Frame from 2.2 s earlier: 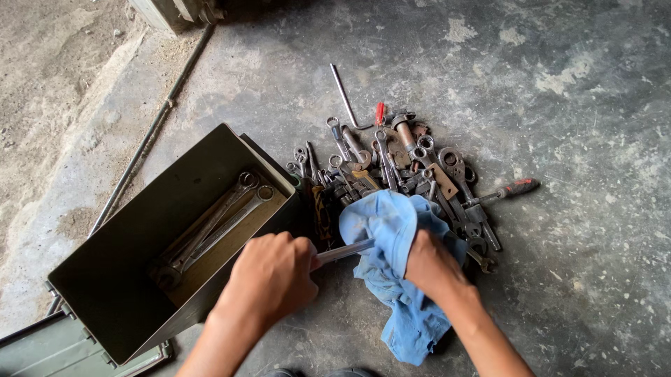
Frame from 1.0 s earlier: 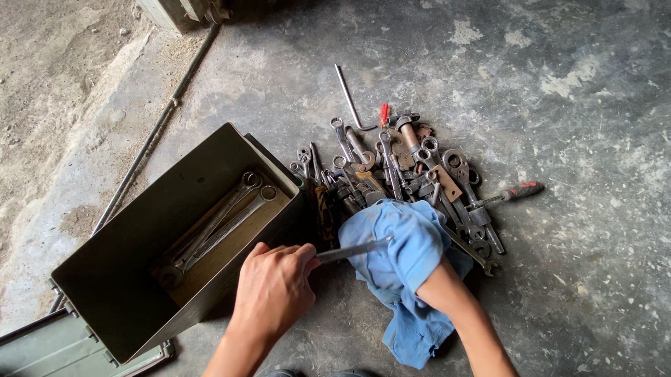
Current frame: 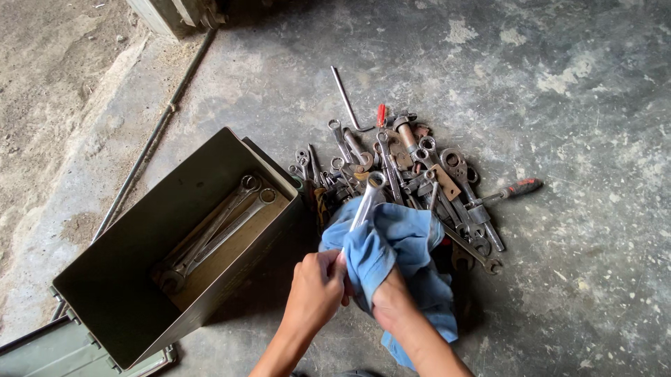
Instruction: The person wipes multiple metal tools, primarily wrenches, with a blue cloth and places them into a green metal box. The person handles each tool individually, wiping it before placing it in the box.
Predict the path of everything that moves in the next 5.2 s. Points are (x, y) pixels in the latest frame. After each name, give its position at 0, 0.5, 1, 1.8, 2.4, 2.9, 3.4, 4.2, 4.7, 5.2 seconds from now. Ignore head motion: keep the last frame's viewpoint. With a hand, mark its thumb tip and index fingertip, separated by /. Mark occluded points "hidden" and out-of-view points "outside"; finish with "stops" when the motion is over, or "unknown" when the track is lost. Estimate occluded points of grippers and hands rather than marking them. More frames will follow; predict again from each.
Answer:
blue cloth: (396, 262) (386, 263) (392, 266) (390, 272) (394, 270) (407, 286) (395, 276) (391, 267) (395, 267) (398, 266)
silver combination wrench: (354, 228) (357, 247) (365, 243) (304, 231) (332, 254) (336, 256) (344, 230) (367, 241) (367, 254) (378, 252)
left hand: (346, 254)/(350, 276) (356, 275)/(357, 281) (344, 217)/(341, 220) (276, 221)/(298, 212) (300, 253)/(314, 245) (314, 224)/(324, 220) (343, 235)/(356, 233) (358, 259)/(348, 280) (360, 267)/(355, 292) (350, 289)/(352, 289)
right hand: (361, 244)/(353, 248) (373, 254)/(362, 278) (377, 249)/(367, 240) (394, 237)/(386, 242) (408, 227)/(409, 225) (416, 276)/(404, 261) (368, 263)/(363, 248) (379, 244)/(370, 242) (404, 218)/(399, 213) (417, 208)/(407, 212)

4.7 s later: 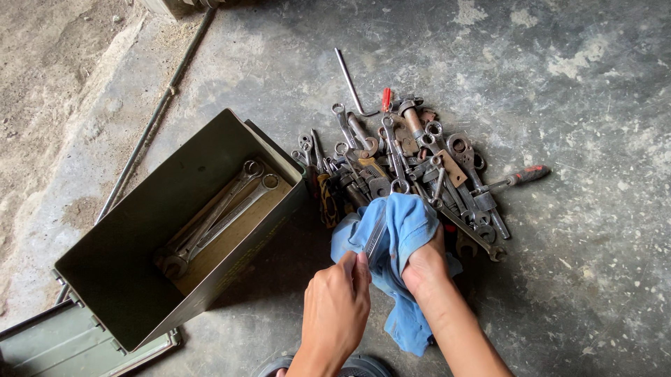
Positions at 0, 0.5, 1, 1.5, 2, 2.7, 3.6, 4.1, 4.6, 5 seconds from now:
silver combination wrench: (371, 243) (382, 241) (351, 224) (326, 199) (314, 194) (290, 199) (308, 201) (309, 202) (324, 182) (399, 197)
left hand: (364, 256)/(358, 282) (353, 279)/(355, 278) (366, 268)/(334, 261) (332, 205)/(351, 219) (323, 206)/(338, 224) (301, 202)/(311, 208) (319, 209)/(334, 225) (317, 205)/(338, 209) (335, 191)/(350, 197) (385, 214)/(382, 232)
right hand: (408, 207)/(403, 202) (422, 197)/(412, 201) (374, 254)/(367, 242) (357, 261)/(351, 245) (373, 262)/(376, 237) (390, 256)/(399, 226) (369, 268)/(357, 246) (369, 269)/(366, 252) (376, 247)/(371, 223) (407, 224)/(403, 211)

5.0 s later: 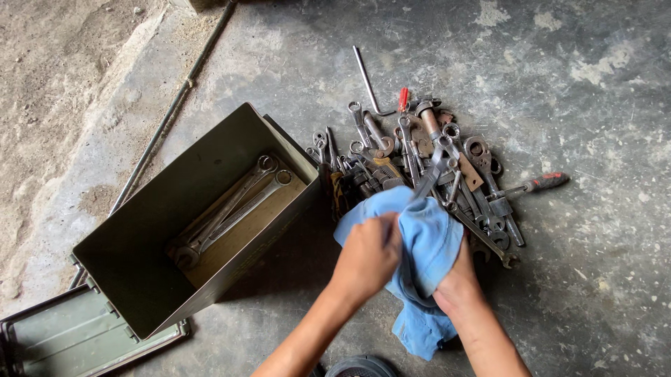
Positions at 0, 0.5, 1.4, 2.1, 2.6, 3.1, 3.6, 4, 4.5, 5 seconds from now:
blue cloth: (419, 257) (427, 253) (423, 242) (482, 241) (513, 248) (480, 227) (474, 234) (444, 255) (444, 246) (443, 278)
silver combination wrench: (416, 197) (400, 214) (228, 200) (234, 239) stops
silver combination wrench: hidden hidden hidden hidden hidden (392, 170) (393, 170) (387, 154) (356, 148) (361, 174)
left hand: (402, 214)/(397, 232) (390, 227)/(382, 251) (212, 212)/(217, 213) (200, 159)/(204, 153) (401, 198)/(405, 189) (385, 178)/(387, 167) (385, 180)/(386, 171) (384, 155)/(388, 176) (356, 151)/(371, 162) (363, 171)/(379, 185)
right hand: (422, 225)/(418, 212) (447, 177)/(439, 182) (461, 151)/(439, 153) (647, 211)/(586, 175) (634, 181)/(600, 161) (416, 177)/(411, 178) (418, 176)/(415, 178) (391, 165)/(394, 171) (405, 141)/(398, 143) (450, 149)/(429, 165)

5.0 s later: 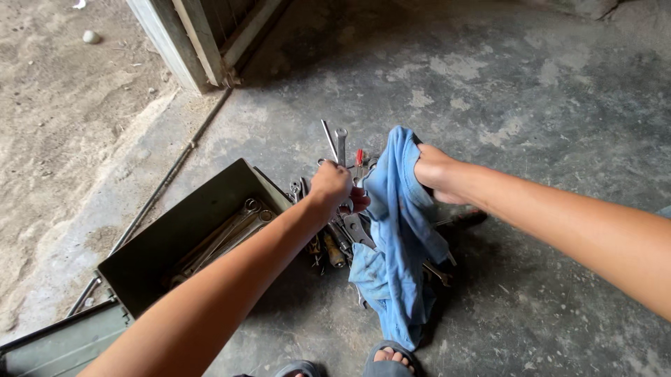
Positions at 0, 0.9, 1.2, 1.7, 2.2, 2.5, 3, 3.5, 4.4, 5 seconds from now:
silver combination wrench: (342, 173) (374, 153) (390, 136) (394, 151) (387, 197) (379, 196) (384, 197) (376, 183) (386, 200) (393, 201)
left hand: (343, 170)/(354, 181) (370, 158)/(378, 165) (390, 143)/(394, 154) (392, 160)/(387, 161) (375, 208)/(369, 215) (369, 204)/(361, 203) (370, 205)/(365, 202) (363, 198)/(360, 198) (385, 208)/(391, 224) (392, 206)/(395, 232)
right hand: (393, 148)/(383, 161) (368, 138)/(367, 165) (394, 135)/(386, 155) (393, 156)/(389, 153) (408, 187)/(400, 186) (419, 195)/(415, 188) (416, 190)/(415, 188) (401, 172)/(393, 175) (399, 189)/(398, 190) (401, 180)/(395, 180)

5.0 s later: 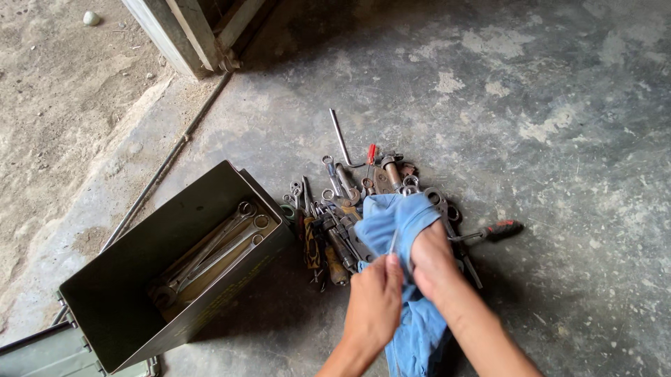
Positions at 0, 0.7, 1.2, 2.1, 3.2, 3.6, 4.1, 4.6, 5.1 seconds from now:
blue cloth: (407, 274) (395, 279) (390, 282) (394, 284) (393, 287) (387, 282) stops
silver combination wrench: (394, 243) (373, 250) (325, 212) (312, 200) (357, 197) (340, 212) (329, 205) (322, 214) (335, 217)
left hand: (392, 250)/(395, 282) (371, 226)/(371, 225) (306, 190)/(324, 191) (286, 189)/(294, 188) (344, 193)/(368, 202) (332, 197)/(348, 204) (323, 192)/(338, 195) (316, 199)/(330, 204) (336, 213)/(339, 201)
right hand: (407, 210)/(400, 208) (382, 248)/(370, 234) (380, 274)/(366, 263) (416, 225)/(404, 222) (382, 270)/(369, 259) (371, 280)/(370, 261) (372, 269)/(369, 262) (376, 262)/(359, 236) (376, 262)/(372, 243)

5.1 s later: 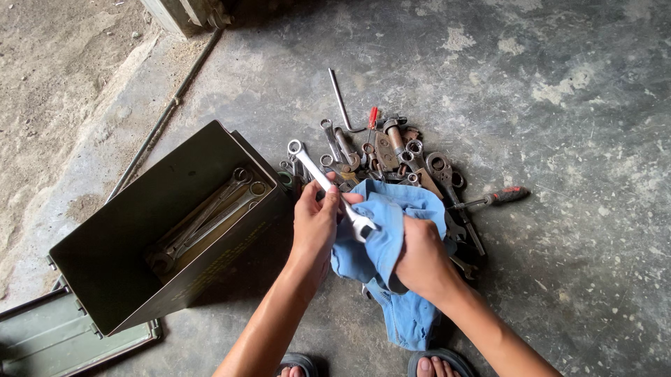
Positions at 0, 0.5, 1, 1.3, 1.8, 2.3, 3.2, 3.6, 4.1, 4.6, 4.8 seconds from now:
blue cloth: (390, 257) (399, 254) (394, 252) (404, 243) (411, 258) (404, 263) (404, 261) (406, 259) stops
silver combination wrench: (331, 191) (355, 196) (378, 210) (385, 215) (397, 224) (384, 245) (381, 247) (381, 229) (388, 233) (387, 236) (392, 238)
left hand: (332, 187)/(336, 174) (355, 189)/(366, 181) (372, 219)/(356, 182) (401, 249)/(388, 210) (388, 236)/(392, 200) (377, 251)/(369, 246) (371, 254)/(371, 257) (373, 235)/(372, 248) (380, 240)/(376, 254) (372, 244)/(374, 252) (380, 244)/(381, 253)
right hand: (374, 237)/(370, 218) (400, 220)/(387, 212) (386, 233)/(373, 220) (418, 202)/(413, 204) (436, 205)/(427, 200) (425, 234)/(422, 224) (423, 236)/(409, 226) (424, 212)/(415, 206) (449, 217)/(437, 205) (439, 224)/(429, 201) (444, 217)/(436, 203)

